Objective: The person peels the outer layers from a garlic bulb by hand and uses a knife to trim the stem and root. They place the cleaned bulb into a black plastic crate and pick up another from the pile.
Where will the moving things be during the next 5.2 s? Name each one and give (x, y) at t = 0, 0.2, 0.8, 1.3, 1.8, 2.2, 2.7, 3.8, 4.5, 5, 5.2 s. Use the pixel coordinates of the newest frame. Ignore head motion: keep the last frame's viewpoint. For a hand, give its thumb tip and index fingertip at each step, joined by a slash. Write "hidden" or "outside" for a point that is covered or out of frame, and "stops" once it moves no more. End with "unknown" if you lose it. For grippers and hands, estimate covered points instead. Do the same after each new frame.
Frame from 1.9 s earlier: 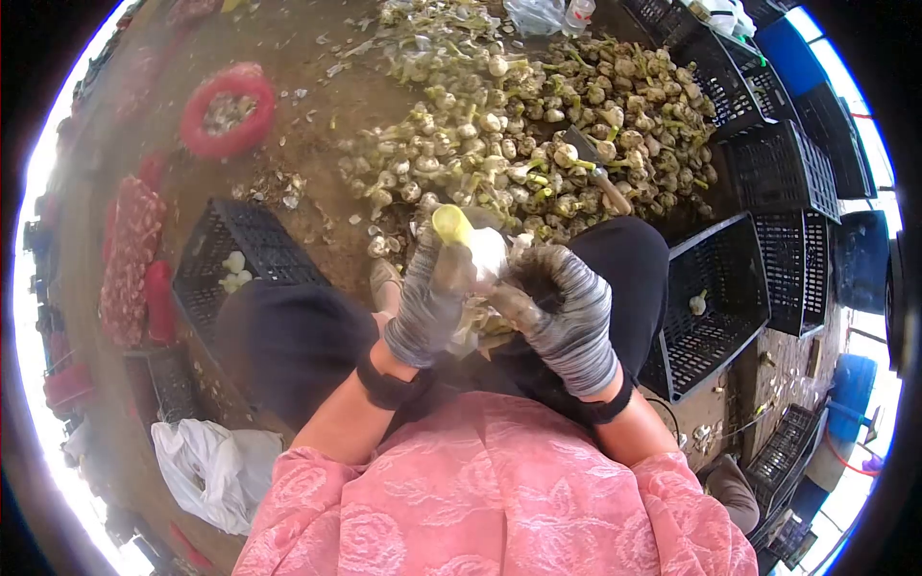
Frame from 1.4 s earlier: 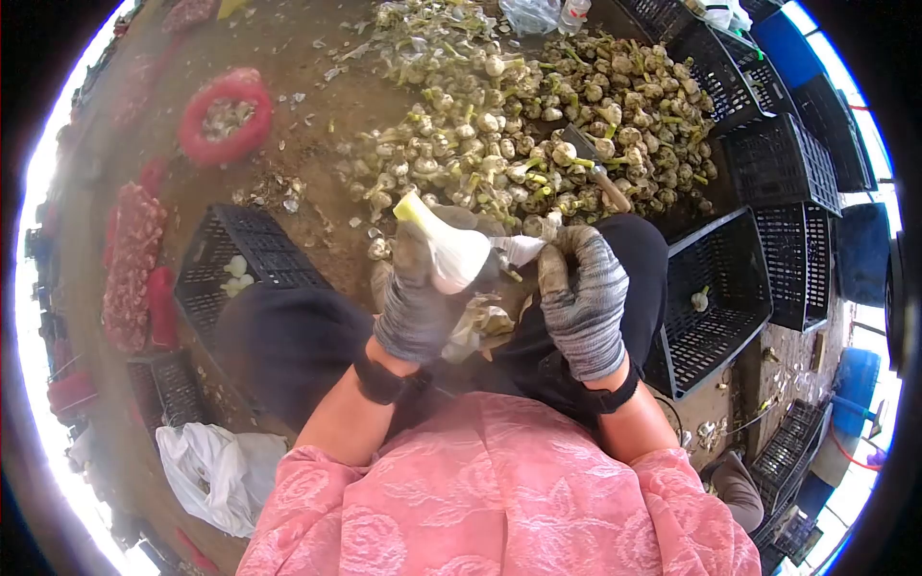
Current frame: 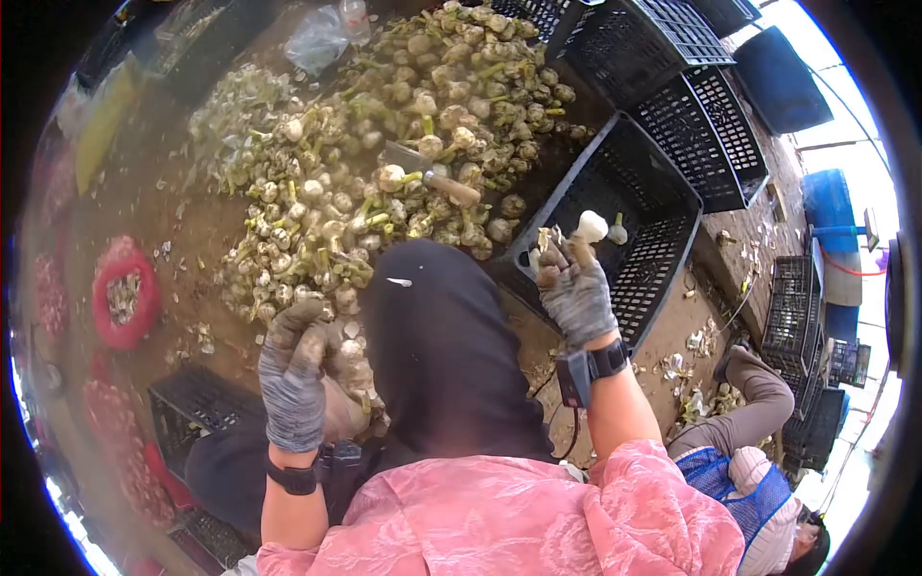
garlic bulb with short stem: (591, 228) (609, 170) hidden hidden hidden hidden hidden hidden hidden hidden hidden
garlic bulb with slender green stem: hidden hidden (430, 183) (225, 394) (213, 367) (215, 359) (199, 359) (218, 374) (214, 389) stops
left hand: (319, 333)/(321, 306) (302, 310)/(319, 306) (329, 315)/(302, 265) (275, 408)/(202, 346) (243, 383)/(209, 331) (180, 378)/(218, 328) (187, 380)/(203, 335) (220, 402)/(203, 344) (205, 400)/(210, 358) (192, 397)/(203, 355) (195, 395)/(200, 355)
right hand: (575, 236)/(560, 233) (486, 177)/(488, 167) (459, 156)/(445, 129) (200, 377)/(185, 320) (203, 358)/(190, 305) (221, 338)/(200, 304) (229, 361)/(212, 326) (217, 328)/(210, 320) (209, 342)/(206, 331) (204, 327)/(205, 326) (235, 390)/(212, 330)

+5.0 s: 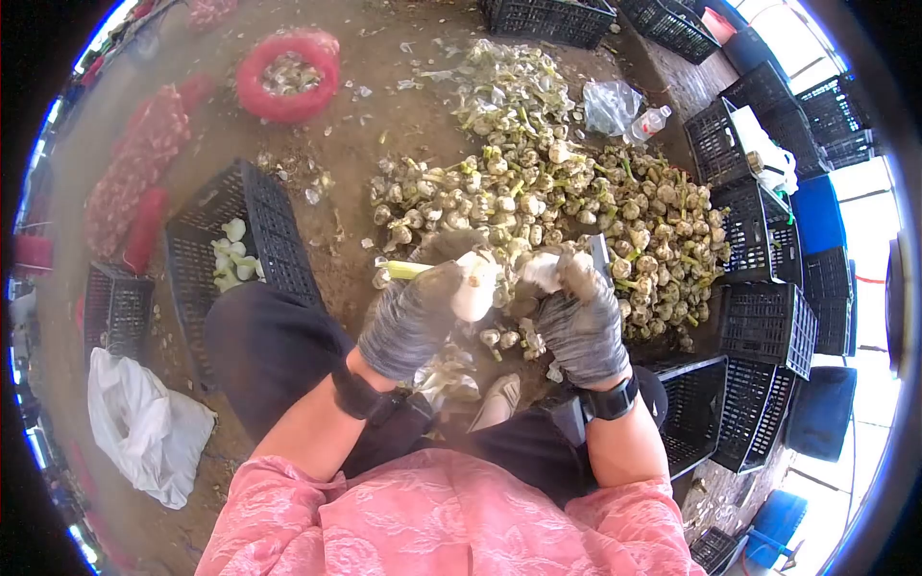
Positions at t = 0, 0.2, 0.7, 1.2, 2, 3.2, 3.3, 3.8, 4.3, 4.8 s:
garlic bulb with slender green stem: (470, 285) (472, 281) (473, 303) (476, 305) (476, 298) hidden hidden hidden hidden hidden
garlic bulb with thick green stem: hidden hidden (583, 264) (583, 264) (583, 264) (583, 264) (583, 264) (584, 270) (556, 330) (531, 366)
left hand: (457, 274)/(476, 251) (460, 276)/(472, 246) (473, 283)/(487, 269) (482, 286)/(492, 269) (476, 292)/(483, 254) (523, 270)/(518, 294) (530, 252)/(525, 284) (578, 293)/(574, 236) (554, 374)/(566, 295) (522, 414)/(555, 327)
right hand: (570, 265)/(548, 255) (502, 316)/(528, 256) (498, 333)/(511, 284) (489, 331)/(505, 296) (512, 312)/(510, 308) (632, 318)/(643, 305) (599, 291)/(608, 280) (620, 270)/(612, 260) (580, 341)/(592, 312) (570, 414)/(595, 362)

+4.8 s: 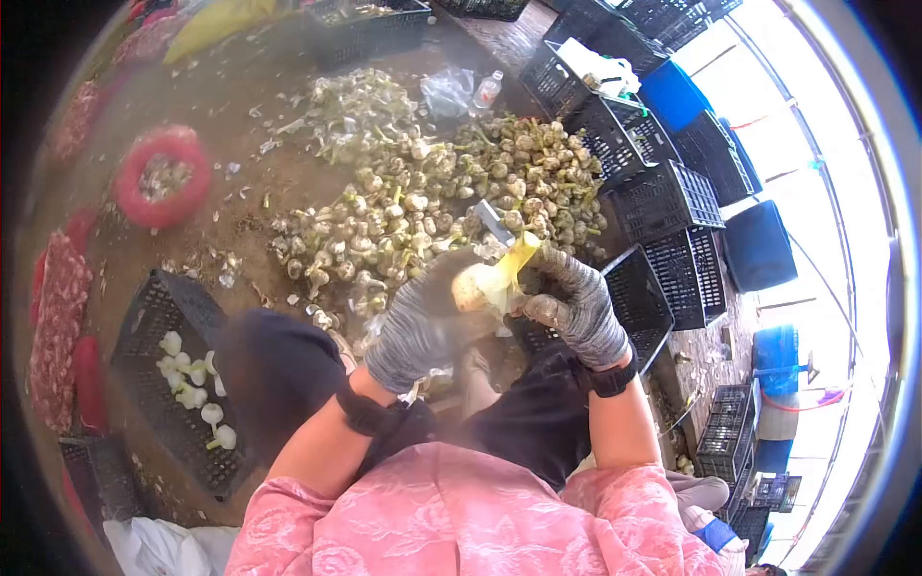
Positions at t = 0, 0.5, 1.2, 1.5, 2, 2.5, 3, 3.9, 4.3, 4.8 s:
garlic bulb with thick green stem: (480, 285) (470, 279) (454, 256) (468, 271) (454, 286) (470, 303) (462, 303) (453, 323) (475, 267) (445, 297)
left hand: (493, 322)/(482, 253) (473, 309)/(462, 245) (451, 254)/(439, 227) (473, 272)/(473, 255) (453, 285)/(454, 253) (472, 294)/(478, 275) (459, 277)/(474, 277) (434, 280)/(470, 301) (432, 268)/(464, 255) (429, 281)/(453, 261)
right hand: (525, 304)/(521, 265) (508, 275)/(499, 265) (507, 283)/(485, 268) (508, 322)/(503, 300) (500, 300)/(493, 285) (499, 322)/(493, 290) (484, 318)/(487, 294) (511, 285)/(503, 274) (499, 286)/(508, 281) (522, 277)/(510, 270)

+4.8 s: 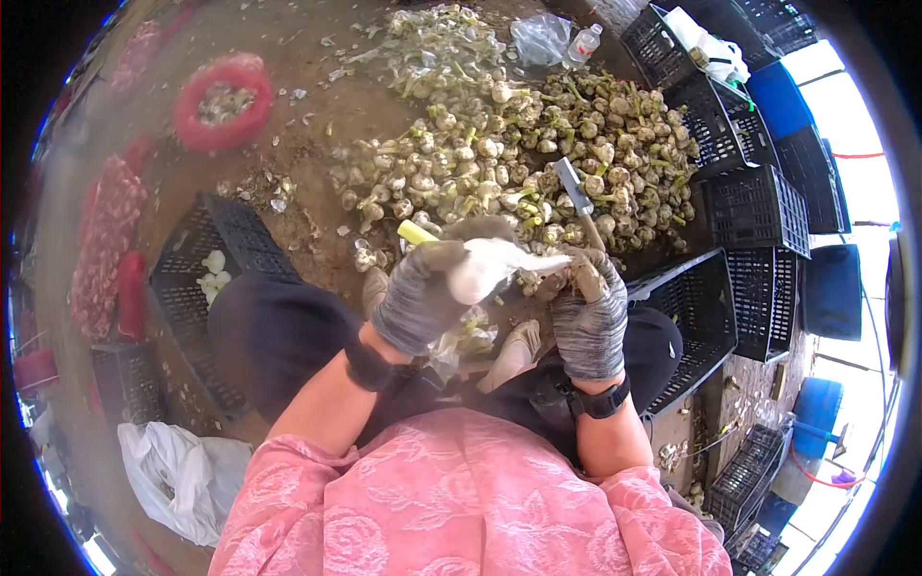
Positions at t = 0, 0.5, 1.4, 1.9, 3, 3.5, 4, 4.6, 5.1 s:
garlic bulb with thick green stem: (477, 269) (463, 267) (516, 271) (507, 258) hidden hidden hidden hidden hidden
garlic bulb with loose skin: hidden hidden hidden hidden hidden hidden (458, 246) (473, 198) (471, 205)
left hand: (455, 249)/(498, 226) (439, 249)/(490, 210) (526, 307)/(519, 236) (491, 256)/(491, 249) (157, 224)/(166, 206) (301, 153)/(321, 140) (344, 170)/(353, 157) (508, 233)/(468, 161) (507, 245)/(474, 177)
right hand: (578, 264)/(567, 251) (500, 283)/(500, 241) (550, 268)/(534, 253) (541, 262)/(518, 253) (487, 264)/(491, 253) (461, 259)/(489, 243) (463, 255)/(471, 246) (499, 189)/(495, 164) (505, 203)/(495, 183)

